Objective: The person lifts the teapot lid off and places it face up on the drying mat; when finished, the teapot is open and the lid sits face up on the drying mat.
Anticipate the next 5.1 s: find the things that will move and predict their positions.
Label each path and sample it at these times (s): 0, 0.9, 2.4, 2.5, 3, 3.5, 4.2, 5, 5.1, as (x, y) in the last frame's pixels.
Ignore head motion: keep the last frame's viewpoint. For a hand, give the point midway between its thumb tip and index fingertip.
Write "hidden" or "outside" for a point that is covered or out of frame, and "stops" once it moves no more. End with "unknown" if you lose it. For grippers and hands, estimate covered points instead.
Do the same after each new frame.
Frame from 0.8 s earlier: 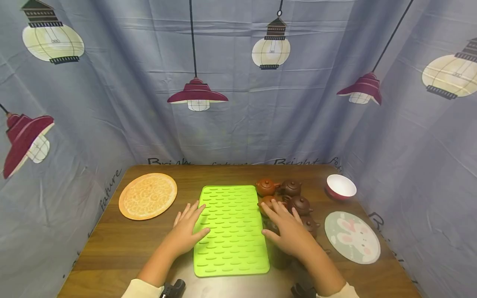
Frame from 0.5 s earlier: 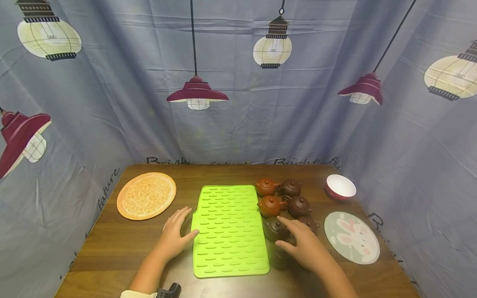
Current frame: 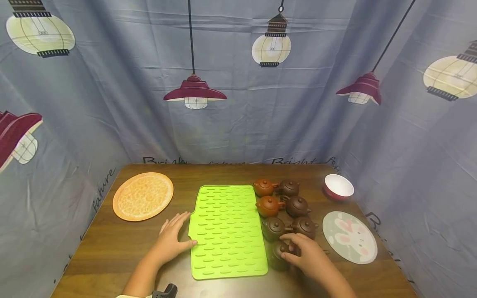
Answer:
dark brown teapot lid: (282, 249) (280, 251) (255, 232) (252, 231) (225, 242) (213, 245) (210, 247) stops
right hand: (285, 248) (286, 251) (260, 232) (256, 232) (229, 244) (219, 247) (217, 252) (236, 243) (243, 237)

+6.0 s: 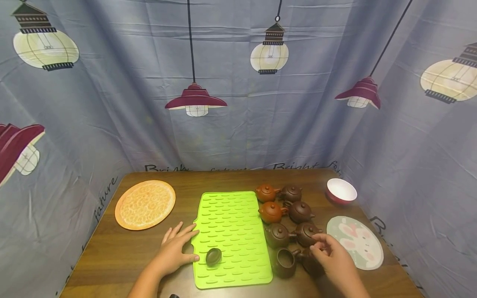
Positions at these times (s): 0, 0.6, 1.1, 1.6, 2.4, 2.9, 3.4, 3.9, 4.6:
dark brown teapot lid: (318, 256) (318, 256) (318, 255) (319, 253) (317, 243) (312, 240) (296, 237) (277, 235) (252, 241)
right hand: (317, 244) (326, 251) (323, 256) (325, 253) (323, 245) (314, 243) (299, 239) (279, 237) (256, 247)

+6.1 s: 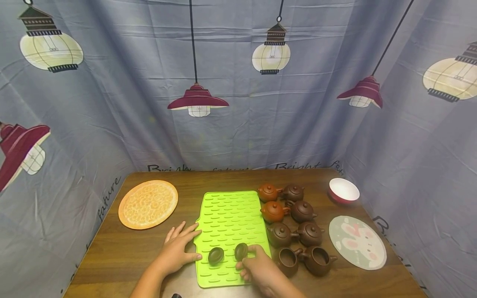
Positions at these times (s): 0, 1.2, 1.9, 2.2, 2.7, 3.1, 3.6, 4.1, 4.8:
small dark brown teapot lid: (282, 231) (282, 231) (282, 231) (281, 230) (281, 230) (280, 230) (278, 223) (270, 220) (258, 219)
right hand: (249, 258) (285, 218) (284, 229) (284, 232) (286, 230) (287, 229) (286, 223) (274, 221) (261, 220)

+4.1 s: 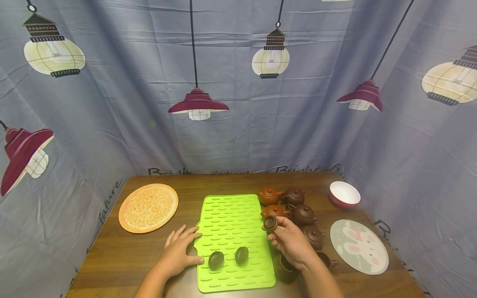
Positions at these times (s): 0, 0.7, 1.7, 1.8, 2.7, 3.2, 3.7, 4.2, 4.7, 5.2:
small dark brown teapot lid: (270, 223) (258, 222) (228, 222) (225, 224) (218, 233) stops
right hand: (274, 224) (262, 223) (234, 225) (231, 227) (225, 236) (225, 240) (228, 239) (241, 229) (268, 222) (293, 221)

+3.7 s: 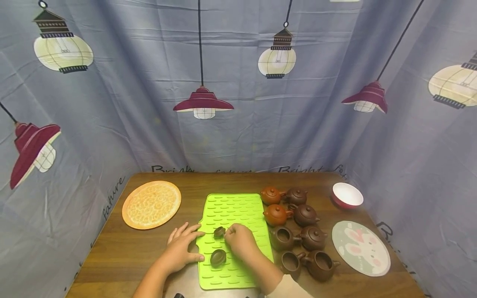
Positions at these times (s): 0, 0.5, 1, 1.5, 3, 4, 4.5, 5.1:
small brown teapot lid: (315, 234) (315, 234) (315, 234) hidden (315, 235) (314, 227) (302, 223) (283, 221)
right hand: (231, 238) (244, 228) (271, 221) (296, 221) (321, 235) (321, 227) (306, 225) (287, 221)

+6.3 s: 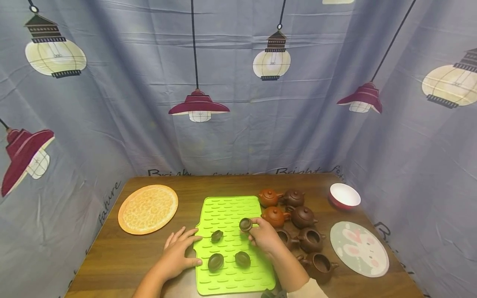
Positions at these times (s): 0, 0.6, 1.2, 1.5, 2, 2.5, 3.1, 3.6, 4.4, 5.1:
small brown teapot lid: (246, 224) (240, 233) stops
orange-red clay teapot lid: (274, 213) (274, 213) (274, 213) (274, 213) (274, 213) (274, 213) (273, 212) (273, 211) (271, 205) (264, 205)
right hand: (251, 227) (246, 236) (249, 237) (252, 234) (257, 228) (273, 213) (280, 210) (279, 211) (280, 208) (271, 206)

